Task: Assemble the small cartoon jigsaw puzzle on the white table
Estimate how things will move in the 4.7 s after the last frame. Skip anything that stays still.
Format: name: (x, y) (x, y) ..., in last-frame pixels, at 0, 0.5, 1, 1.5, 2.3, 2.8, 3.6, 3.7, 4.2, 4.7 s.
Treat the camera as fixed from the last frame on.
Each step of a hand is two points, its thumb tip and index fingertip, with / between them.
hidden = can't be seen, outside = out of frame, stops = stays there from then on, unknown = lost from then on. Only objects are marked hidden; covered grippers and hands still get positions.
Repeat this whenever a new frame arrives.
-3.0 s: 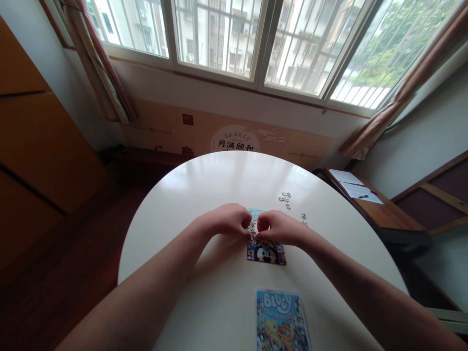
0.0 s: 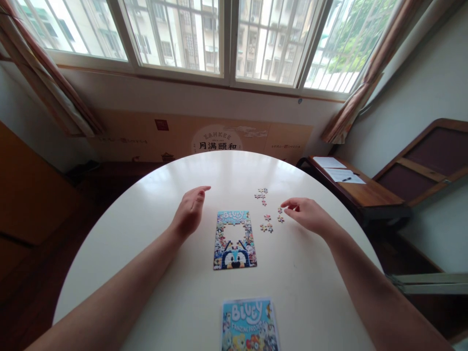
small colorful jigsaw piece: (257, 196) (257, 196) (257, 196) (257, 196) (257, 196) (257, 196) (257, 196) (257, 196) (260, 196) (257, 209)
left hand: (203, 190)/(210, 189) (203, 190)/(210, 189) (199, 187)/(212, 195) (205, 197)/(205, 217) (207, 196)/(193, 212) (206, 195)/(193, 211) (207, 195)/(194, 211) (207, 196)/(194, 212) (211, 199)/(199, 213) (215, 202)/(200, 215)
right hand: (286, 209)/(281, 209) (286, 217)/(282, 216) (286, 199)/(284, 198) (310, 189)/(309, 206) (280, 201)/(276, 204) (289, 200)/(280, 192) (270, 203)/(263, 199) (265, 202)/(259, 200) (263, 200)/(261, 198) (259, 213)/(264, 208)

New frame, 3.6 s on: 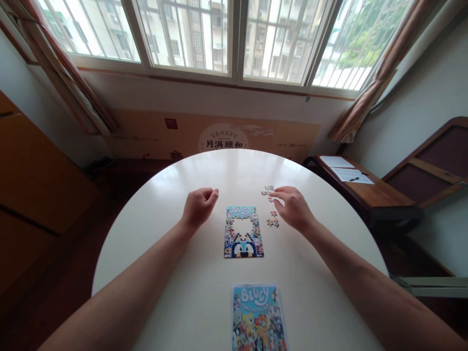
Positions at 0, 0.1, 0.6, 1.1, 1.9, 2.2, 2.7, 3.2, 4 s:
small colorful jigsaw piece: (263, 193) (263, 193) (266, 193) (263, 205) (241, 234) stops
left hand: (218, 190)/(206, 204) (218, 191)/(206, 205) (221, 193)/(210, 206) (225, 196)/(211, 207) (235, 236)/(222, 233) stops
right hand: (276, 199)/(269, 195) (271, 198)/(265, 195) (269, 196)/(268, 194) (266, 207)/(270, 203) (247, 234)/(246, 233) (247, 233)/(245, 233) (246, 234)/(248, 235) (246, 235)/(245, 236) (245, 234)/(247, 231)

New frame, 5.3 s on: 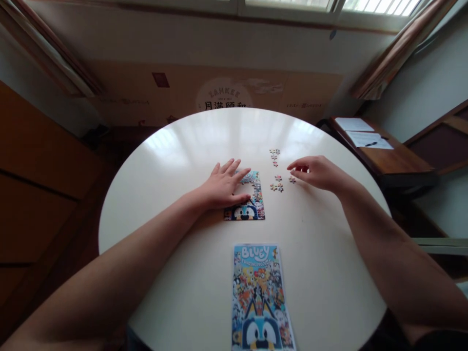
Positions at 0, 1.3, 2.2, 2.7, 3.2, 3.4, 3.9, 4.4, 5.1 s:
left hand: (251, 199)/(249, 171) (250, 198)/(245, 170) (246, 198)/(244, 169) (241, 177)/(240, 158) (236, 168)/(234, 153) (224, 157)/(226, 150) (203, 145)/(212, 145) stops
right hand: (293, 174)/(288, 173) (302, 157)/(299, 146) (297, 167)/(287, 165) (295, 170)/(288, 169) (285, 170)/(276, 171) (297, 157)/(290, 151) (298, 155)/(296, 145) (286, 156)/(282, 152) (271, 154)/(272, 153)

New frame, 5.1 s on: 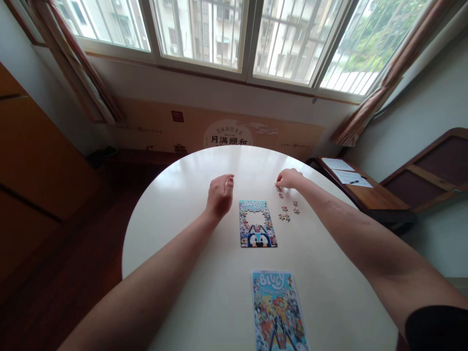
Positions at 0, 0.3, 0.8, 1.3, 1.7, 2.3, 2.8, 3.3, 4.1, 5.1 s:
small colorful jigsaw piece: (277, 184) (276, 188) (269, 182) (259, 202) (260, 207) (255, 207) (249, 213) stops
left hand: (230, 178)/(235, 177) (232, 179)/(237, 179) (248, 190)/(250, 190) (257, 203)/(254, 208) (259, 212)/(257, 215) (255, 209)/(253, 211) (243, 206)/(243, 191) (243, 209)/(240, 189) (243, 210)/(239, 189) (250, 207)/(242, 189)
right hand: (277, 186)/(278, 184) (276, 188)/(278, 187) (266, 182)/(270, 181) (261, 204)/(259, 198) (260, 205)/(265, 203) (260, 210)/(255, 208) (252, 214)/(249, 215) (252, 216)/(248, 217) (250, 216)/(246, 217) (325, 181)/(319, 176)

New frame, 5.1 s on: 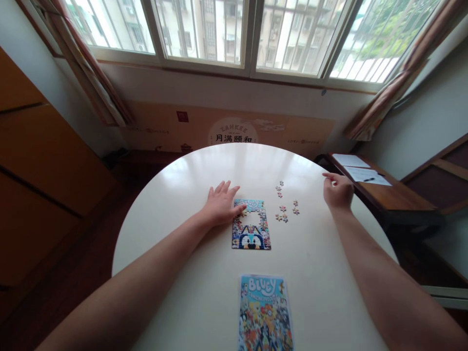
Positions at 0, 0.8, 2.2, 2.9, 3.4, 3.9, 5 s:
small colorful jigsaw piece: (295, 203) (295, 203) (295, 203) (299, 206) (301, 210) (269, 204) (253, 213)
left hand: (245, 207)/(238, 188) (244, 202)/(238, 188) (227, 180)/(231, 195) (226, 180)/(233, 189) (228, 181)/(235, 190) (239, 202)/(239, 187) (238, 209)/(241, 191)
right hand: (328, 179)/(322, 174) (309, 187)/(303, 183) (301, 202)/(293, 199) (303, 209)/(303, 209) (305, 213)/(307, 214) (275, 207)/(273, 206) (257, 213)/(254, 214)

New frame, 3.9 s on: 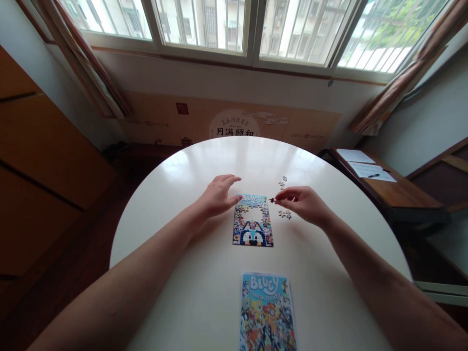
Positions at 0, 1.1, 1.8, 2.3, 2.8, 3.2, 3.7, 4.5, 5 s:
small colorful jigsaw piece: (272, 200) (255, 209) (250, 214) stops
left hand: (240, 197)/(241, 181) (240, 204)/(242, 186) (241, 209)/(249, 192) (243, 212)/(249, 194) (244, 213)/(250, 194) (243, 208)/(249, 192) (249, 209)/(247, 188) stops
right hand: (278, 202)/(275, 201) (259, 209)/(255, 210) (254, 215)/(252, 216) (252, 214)/(251, 216) (255, 217)/(247, 218) (276, 194)/(266, 192) (308, 180)/(302, 176) (300, 183)/(290, 183) (291, 200)/(288, 202)

